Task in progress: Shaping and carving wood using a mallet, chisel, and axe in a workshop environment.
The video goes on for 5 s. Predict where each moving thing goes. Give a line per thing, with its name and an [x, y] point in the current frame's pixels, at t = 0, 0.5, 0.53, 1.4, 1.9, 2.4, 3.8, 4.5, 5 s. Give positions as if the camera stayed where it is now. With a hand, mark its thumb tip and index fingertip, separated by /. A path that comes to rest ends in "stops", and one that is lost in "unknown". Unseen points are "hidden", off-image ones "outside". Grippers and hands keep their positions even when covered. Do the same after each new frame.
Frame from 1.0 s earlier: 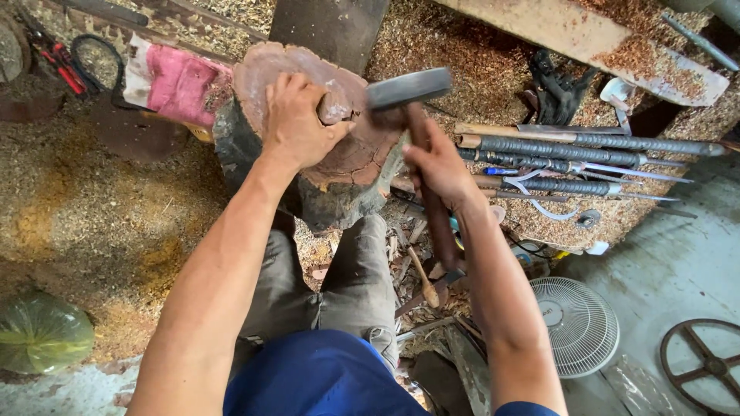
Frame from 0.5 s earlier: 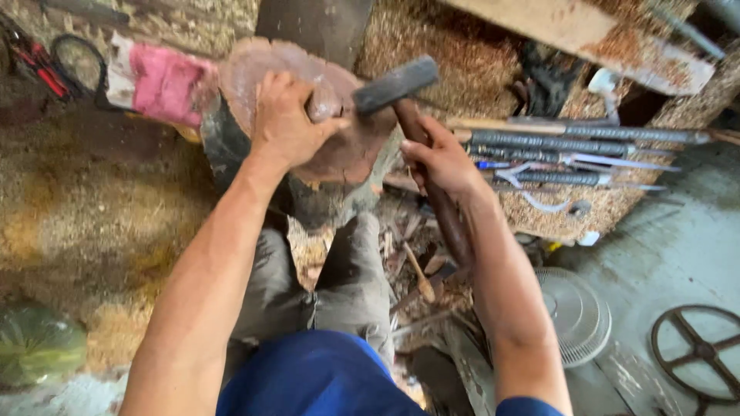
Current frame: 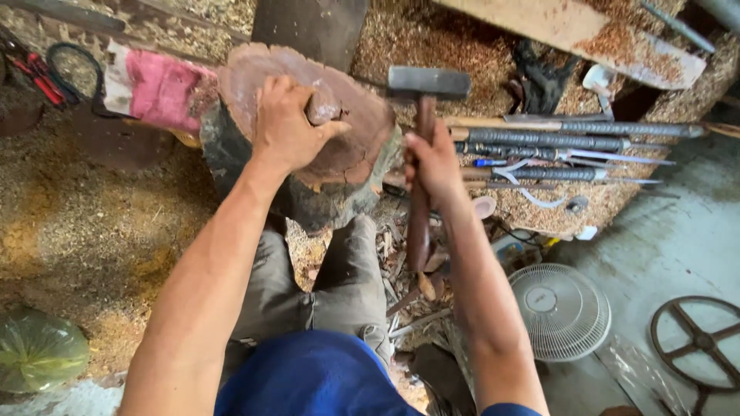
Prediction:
steel hammer with wooden handle: [427, 110] [404, 119] [410, 114] [393, 118] [285, 201] [277, 188] [402, 93] [408, 90] [398, 94]
short wooden peg: [323, 106] [322, 101] [322, 98] [324, 103] [322, 101] [322, 104] [327, 95] [329, 86] [325, 92]
left hand: [349, 127]/[312, 85] [348, 127]/[314, 85] [348, 126]/[316, 85] [349, 126]/[314, 89] [302, 55]/[304, 77] [346, 78]/[321, 68] [335, 114]/[329, 74] stops
right hand: [406, 141]/[411, 123] [405, 147]/[407, 127] [409, 141]/[411, 126] [395, 139]/[400, 125] [305, 241]/[300, 192] [296, 220]/[297, 174] [391, 121]/[404, 104] [407, 119]/[421, 101] [395, 125]/[407, 106]

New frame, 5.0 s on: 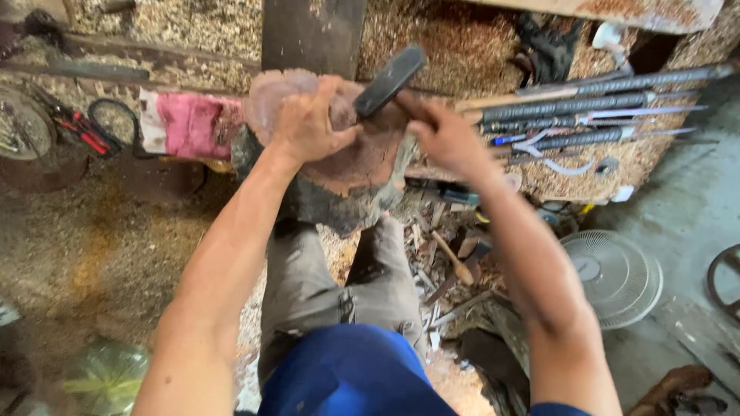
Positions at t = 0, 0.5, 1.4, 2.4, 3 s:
steel hammer with wooden handle: [407, 101] [444, 88] [413, 103] [432, 93] [468, 160]
short wooden peg: [341, 112] [342, 124] [347, 114] [346, 117] [333, 183]
left hand: [355, 129]/[344, 90] [357, 129]/[342, 89] [360, 131]/[345, 95] [357, 129]/[345, 93] [299, 176]/[323, 150]
right hand: [409, 130]/[418, 110] [436, 114]/[441, 102] [416, 131]/[422, 113] [425, 121]/[435, 103] [460, 174]/[460, 170]

